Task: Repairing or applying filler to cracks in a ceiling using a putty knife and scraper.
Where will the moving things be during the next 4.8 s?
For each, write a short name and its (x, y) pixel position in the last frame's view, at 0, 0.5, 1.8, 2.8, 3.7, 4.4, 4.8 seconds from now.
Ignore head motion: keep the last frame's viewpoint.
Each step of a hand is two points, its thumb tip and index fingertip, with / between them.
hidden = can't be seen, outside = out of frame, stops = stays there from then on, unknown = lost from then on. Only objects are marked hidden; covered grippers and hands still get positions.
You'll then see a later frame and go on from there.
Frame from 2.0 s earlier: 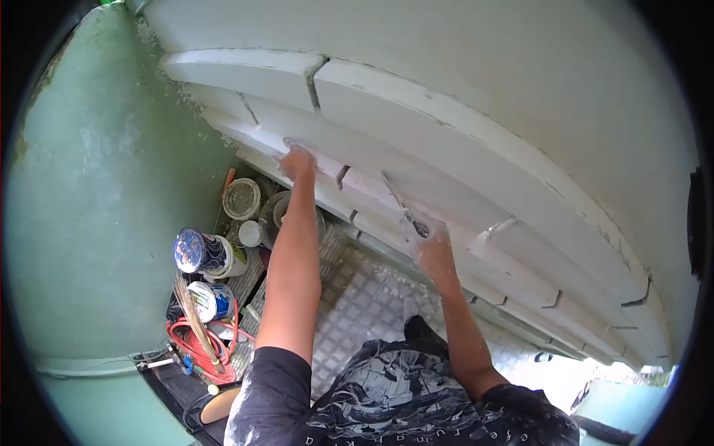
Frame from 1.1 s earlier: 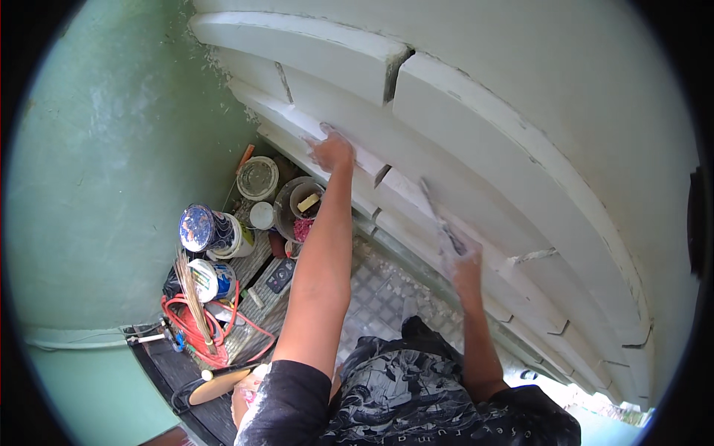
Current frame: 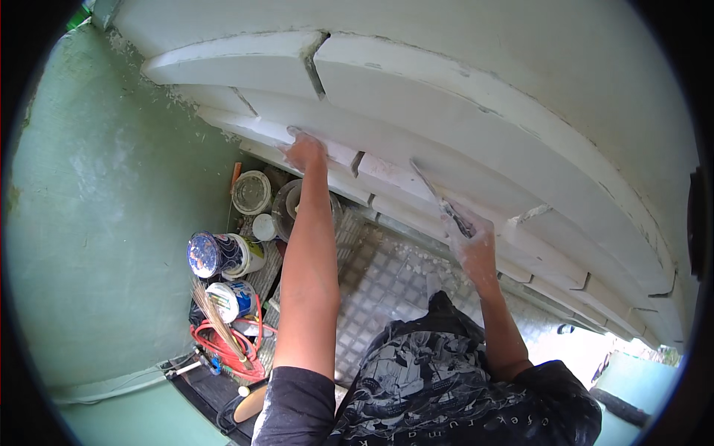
putty knife with dark handle: (444, 204) (432, 197) (440, 207) (398, 183) (403, 191) (463, 275) (494, 287)
folded white sandpaper: (295, 132) (290, 133) (300, 135) (291, 128) (285, 138) (310, 129) (335, 193)
left hand: (292, 128)/(278, 141) (287, 128)/(273, 140) (298, 134)/(283, 147) (284, 127)/(266, 149) (276, 137)/(262, 158) (259, 138)/(251, 153) (342, 194)/(329, 180)
right hand: (444, 218)/(447, 199) (433, 212)/(432, 199) (436, 219)/(437, 206) (400, 191)/(402, 186) (403, 203)/(404, 196) (442, 307)/(450, 280) (494, 302)/(498, 280)

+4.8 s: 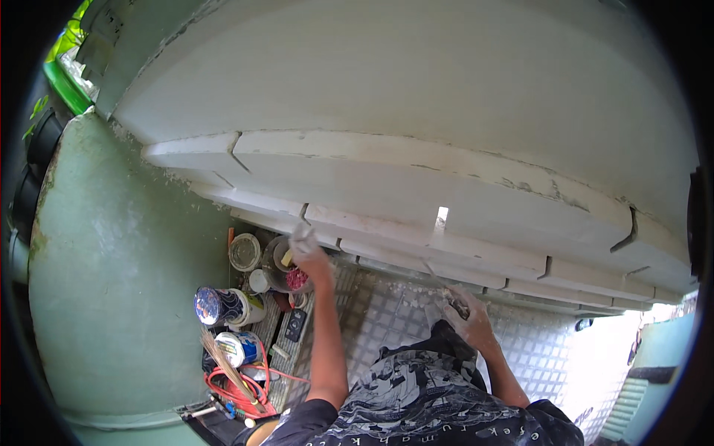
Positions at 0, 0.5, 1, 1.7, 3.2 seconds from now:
putty knife with dark handle: (446, 293) (441, 281) (432, 253) (408, 235) (379, 218)
folded white sandpaper: (301, 235) (380, 240) (360, 267) (340, 290) (328, 205)
left hand: (307, 235)/(296, 226) (385, 247)/(368, 215) (372, 271)/(369, 245) (352, 283)/(342, 267) (322, 202)/(304, 217)
right hand: (449, 307)/(450, 287) (443, 305)/(444, 276) (433, 268)/(432, 252) (409, 251)/(408, 232) (393, 239)/(397, 223)

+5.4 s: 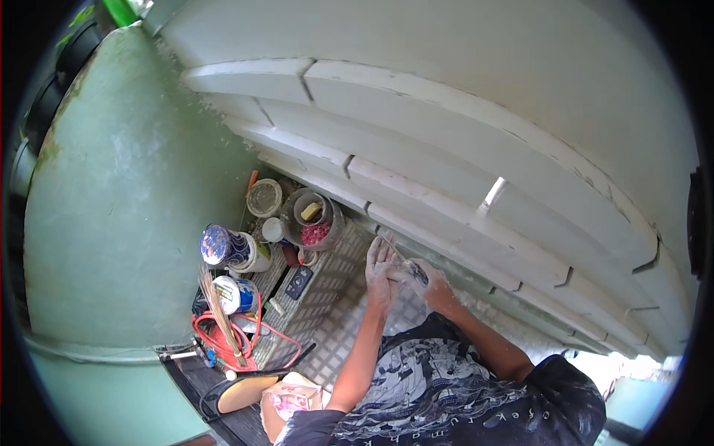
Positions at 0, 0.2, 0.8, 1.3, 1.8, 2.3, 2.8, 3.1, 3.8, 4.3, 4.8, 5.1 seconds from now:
putty knife with dark handle: (406, 262) (455, 266) (479, 281) (465, 275) (465, 275) (466, 278) (460, 276) (466, 269) (463, 270) (455, 272) (454, 276) (443, 272)
folded white sandpaper: (392, 271) (437, 269) (461, 277) (446, 273) (448, 273) (449, 279) (442, 276) (449, 270) (445, 270) (437, 273) (436, 276) (426, 274)
left hand: (391, 263)/(376, 236) (416, 247)/(397, 216) (337, 184)/(337, 162) (389, 185)/(365, 160) (399, 197)/(388, 172) (365, 186)/(359, 165) (405, 207)/(403, 184) (400, 210)/(406, 184) (383, 194)/(373, 169) (389, 196)/(378, 168) (402, 184)/(369, 161) (425, 206)/(406, 179)
right hand: (406, 283)/(412, 261) (439, 285)/(451, 266) (465, 294)/(477, 281) (452, 289)/(464, 275) (451, 288)/(464, 275) (452, 293)/(465, 279) (449, 289)/(460, 274) (455, 284)/(466, 269) (452, 284)/(462, 269) (443, 287)/(454, 273) (443, 289)/(455, 275) (435, 289)/(446, 274)

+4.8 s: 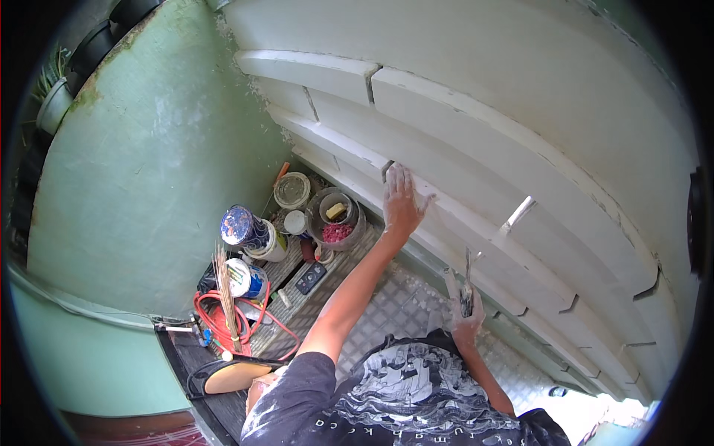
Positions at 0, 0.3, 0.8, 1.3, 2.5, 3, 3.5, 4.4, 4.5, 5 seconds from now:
putty knife with dark handle: (467, 287) (458, 282) (466, 287) (447, 279) (538, 258) (535, 218) (525, 212) (545, 222) (541, 226) (543, 234)
folded white sandpaper: (451, 284) (442, 281) (449, 286) (425, 269) (450, 230) (458, 230) (463, 229) (459, 230) stops
left hand: (431, 194)/(404, 167) (450, 216)/(436, 189) (408, 202)/(387, 182) (440, 271)/(443, 269) (448, 230)/(465, 213) (454, 231)/(466, 212) (459, 233)/(470, 213) stops
right hand: (455, 298)/(468, 285) (448, 297)/(460, 283) (453, 301)/(466, 288) (441, 292)/(454, 276) (529, 264)/(553, 253) (530, 226)/(547, 211) (520, 217)/(532, 197) (543, 226)/(569, 221) (542, 229)/(569, 225) (538, 230)/(564, 235)

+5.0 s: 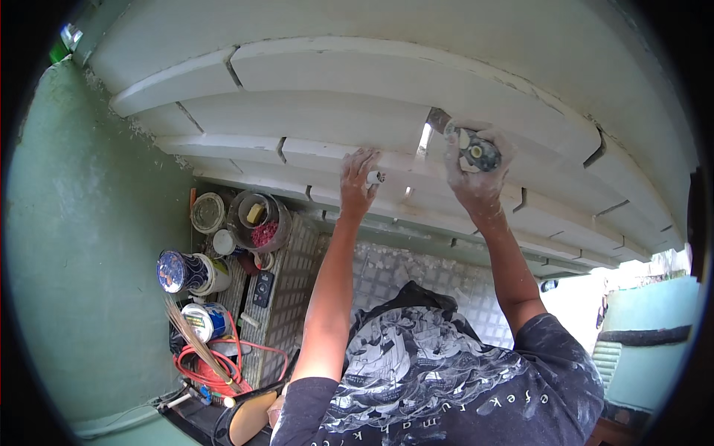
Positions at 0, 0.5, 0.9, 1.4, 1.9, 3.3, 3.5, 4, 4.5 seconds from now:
putty knife with dark handle: (460, 136) (467, 166) (470, 229) (458, 254) (371, 267) (202, 148) (184, 132) (170, 124) (169, 125)
folded white sandpaper: (374, 177) (370, 175) (315, 147) (337, 185) (256, 257) (177, 198) (162, 167) (167, 143) (167, 143)
left hand: (379, 178)/(377, 155) (377, 174)/(374, 154) (318, 141)/(331, 135) (339, 176)/(354, 178) (248, 240)/(263, 249) (182, 188)/(186, 195) (170, 155)/(168, 163) (176, 141)/(162, 154) (177, 141)/(161, 153)
right hand: (452, 135)/(482, 126) (459, 164)/(483, 148) (464, 230)/(485, 212) (473, 245)/(495, 230) (396, 271)/(406, 251) (209, 139)/(210, 141) (191, 118)/(196, 126) (172, 117)/(181, 123) (171, 117)/(178, 125)

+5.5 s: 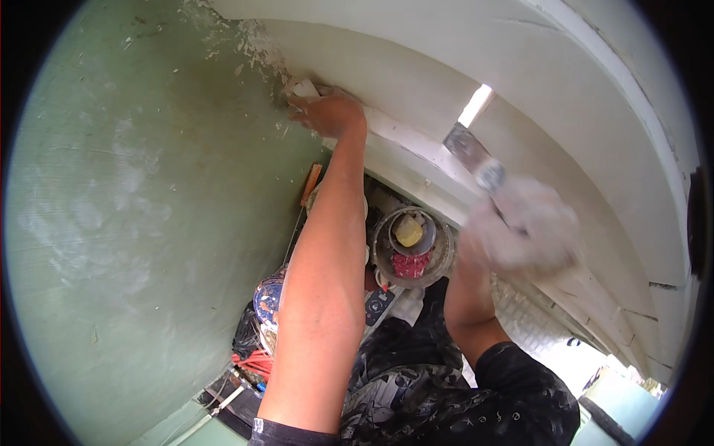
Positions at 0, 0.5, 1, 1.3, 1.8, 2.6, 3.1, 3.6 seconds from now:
putty knife with dark handle: (490, 175) (484, 175) (477, 173) (486, 176) (524, 163) (549, 198) (517, 171) (506, 144)
right hand: (542, 239)/(516, 231) (559, 252)/(515, 229) (552, 215)/(522, 217) (566, 237)/(522, 230) (616, 277)/(558, 247) (618, 347)/(579, 315) (590, 337)/(555, 315) (581, 260)/(542, 254)

